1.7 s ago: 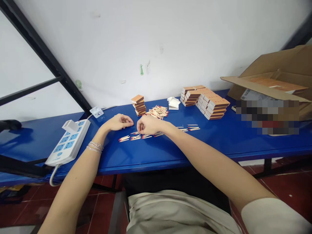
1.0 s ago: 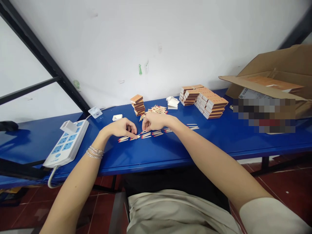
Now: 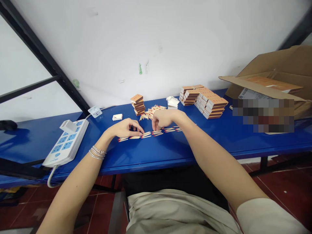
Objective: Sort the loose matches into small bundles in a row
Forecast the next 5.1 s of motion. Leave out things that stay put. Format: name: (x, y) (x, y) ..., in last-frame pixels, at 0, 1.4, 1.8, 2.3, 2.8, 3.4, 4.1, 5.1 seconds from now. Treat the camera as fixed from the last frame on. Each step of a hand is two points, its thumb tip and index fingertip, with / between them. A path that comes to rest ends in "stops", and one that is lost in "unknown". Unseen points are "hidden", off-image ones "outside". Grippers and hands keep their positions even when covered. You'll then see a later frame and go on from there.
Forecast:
small bunch of matches: hidden (152, 111) (152, 109) (142, 116) (145, 113) (157, 106) (169, 106) (167, 115)
left hand: (142, 136)/(144, 134) (139, 126)/(139, 127) (139, 125)/(139, 125) (143, 120)/(142, 118) (140, 120)/(139, 119) stops
right hand: (159, 130)/(154, 131) (153, 119)/(153, 115) (152, 112)/(153, 112) (141, 119)/(143, 119) (146, 115)/(146, 114) (153, 110)/(156, 109) (163, 109)/(167, 108) (163, 123)/(166, 120)

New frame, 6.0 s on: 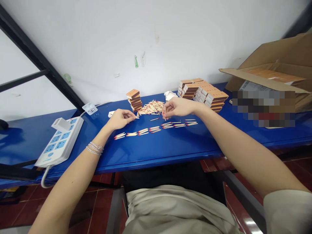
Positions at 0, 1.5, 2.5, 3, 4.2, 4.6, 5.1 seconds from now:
small bunch of matches: (165, 112) (173, 120) hidden hidden hidden hidden hidden
right hand: (163, 120)/(165, 117) (173, 126)/(174, 123) (185, 118)/(184, 116) (188, 120)/(188, 118) (178, 128)/(180, 123) (179, 127)/(176, 122) (177, 125)/(172, 121)

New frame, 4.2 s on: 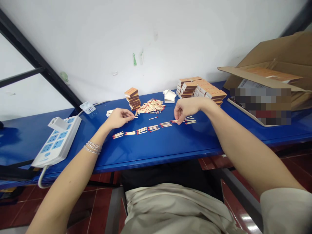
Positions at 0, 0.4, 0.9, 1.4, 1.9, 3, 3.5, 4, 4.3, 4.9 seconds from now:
red-tipped match: (135, 116) (135, 117) (135, 117) (135, 117) (135, 117) (134, 115) (119, 130) hidden hidden hidden
red-tipped match: (153, 118) (153, 118) (153, 118) (153, 118) (153, 118) (152, 116) (152, 115) (141, 114) (129, 127) hidden
left hand: (135, 118)/(134, 118) (135, 118)/(134, 118) (135, 118)/(134, 118) (135, 118)/(135, 118) (135, 118)/(134, 118) (133, 115)/(132, 115) (119, 130)/(117, 131) (124, 121)/(123, 120) (130, 120)/(131, 118) (131, 119)/(132, 119)
right hand: (177, 127)/(178, 122) (177, 126)/(175, 121) (175, 124)/(170, 120) (181, 124)/(177, 120) (189, 122)/(185, 117) (155, 115)/(153, 117) (154, 115)/(151, 117) (143, 116)/(141, 114) (133, 127)/(131, 128) (137, 119)/(136, 119)

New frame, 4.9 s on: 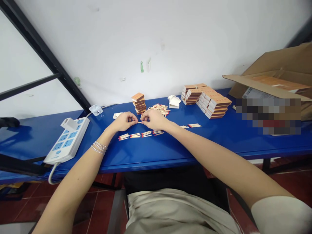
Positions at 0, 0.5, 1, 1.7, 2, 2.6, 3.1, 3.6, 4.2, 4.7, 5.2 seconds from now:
red-tipped match: (139, 122) (141, 122) (144, 124) (144, 124) (145, 124) (156, 125) (158, 129) hidden hidden hidden hidden
red-tipped match: hidden hidden hidden hidden hidden hidden hidden hidden (161, 111) (161, 122) (168, 126)
left hand: (137, 122)/(137, 122) (137, 121)/(137, 122) (137, 123)/(137, 124) (141, 125)/(144, 125) (142, 125)/(145, 125) (139, 123)/(142, 123) (139, 122)/(141, 120) (140, 121)/(141, 120) (131, 120)/(136, 115) (130, 122)/(135, 120) (134, 121)/(135, 122)
right hand: (143, 123)/(141, 122) (148, 121)/(144, 122) (153, 124)/(149, 126) (155, 119)/(152, 119) (147, 124)/(146, 123) (161, 124)/(158, 126) (161, 127)/(159, 129) (158, 118)/(155, 117) (164, 114)/(161, 115) (166, 121)/(163, 122) (169, 124)/(167, 124)

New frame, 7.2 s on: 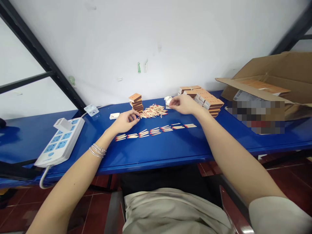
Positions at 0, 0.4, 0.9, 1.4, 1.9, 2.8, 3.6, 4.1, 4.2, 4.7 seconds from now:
red-tipped match: (169, 107) (182, 117) (186, 123) hidden hidden hidden hidden hidden hidden hidden
small bunch of matches: hidden hidden hidden hidden (159, 111) (153, 101) (142, 115) (141, 116) (140, 116) (138, 119)
red-tipped match: hidden hidden hidden hidden hidden hidden (133, 118) (123, 133) (123, 134) hidden
left hand: (139, 121)/(140, 117) (139, 121)/(140, 117) (139, 122)/(140, 119) (139, 122)/(140, 119) (138, 122)/(139, 119) (137, 120)/(138, 118) (131, 118)/(131, 117) (121, 135)/(122, 135) (122, 134)/(123, 134) (137, 123)/(136, 122)
right hand: (172, 108)/(169, 108) (185, 115)/(182, 116) (186, 122)/(184, 123) (174, 128)/(174, 125) (160, 115)/(160, 111) (153, 105)/(154, 104) (145, 117)/(144, 116) (145, 118)/(144, 118) (144, 119)/(142, 119) (136, 120)/(136, 118)

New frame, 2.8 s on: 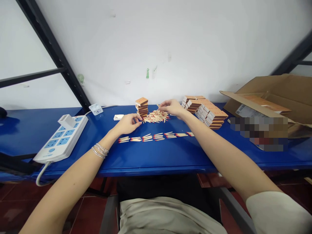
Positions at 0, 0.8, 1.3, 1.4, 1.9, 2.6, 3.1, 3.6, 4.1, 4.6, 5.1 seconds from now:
small bunch of matches: (158, 106) (147, 119) (145, 119) (145, 119) (144, 122) (144, 121) (145, 122) (144, 121) (147, 119) (148, 120) (157, 112)
red-tipped match: hidden (138, 120) (126, 135) (126, 136) hidden hidden hidden hidden hidden hidden hidden
red-tipped match: hidden hidden hidden hidden (141, 124) (135, 129) (136, 136) hidden hidden hidden hidden
red-tipped match: hidden hidden hidden hidden hidden hidden hidden (142, 125) (148, 133) hidden hidden
left hand: (142, 123)/(142, 121) (136, 120)/(136, 120) (125, 137)/(125, 137) (125, 136)/(126, 136) (142, 126)/(141, 125) (133, 132)/(133, 133) (136, 136)/(135, 136) (143, 126)/(142, 127) (146, 133)/(146, 135) (149, 124)/(147, 127) (151, 126)/(151, 127)
right hand: (158, 110)/(159, 109) (149, 121)/(149, 120) (150, 122)/(148, 122) (148, 123)/(147, 122) (141, 123)/(141, 121) (144, 123)/(144, 122) (144, 122)/(144, 121) (141, 123)/(142, 121) (150, 124)/(148, 122) (146, 122)/(148, 120) (157, 114)/(157, 113)

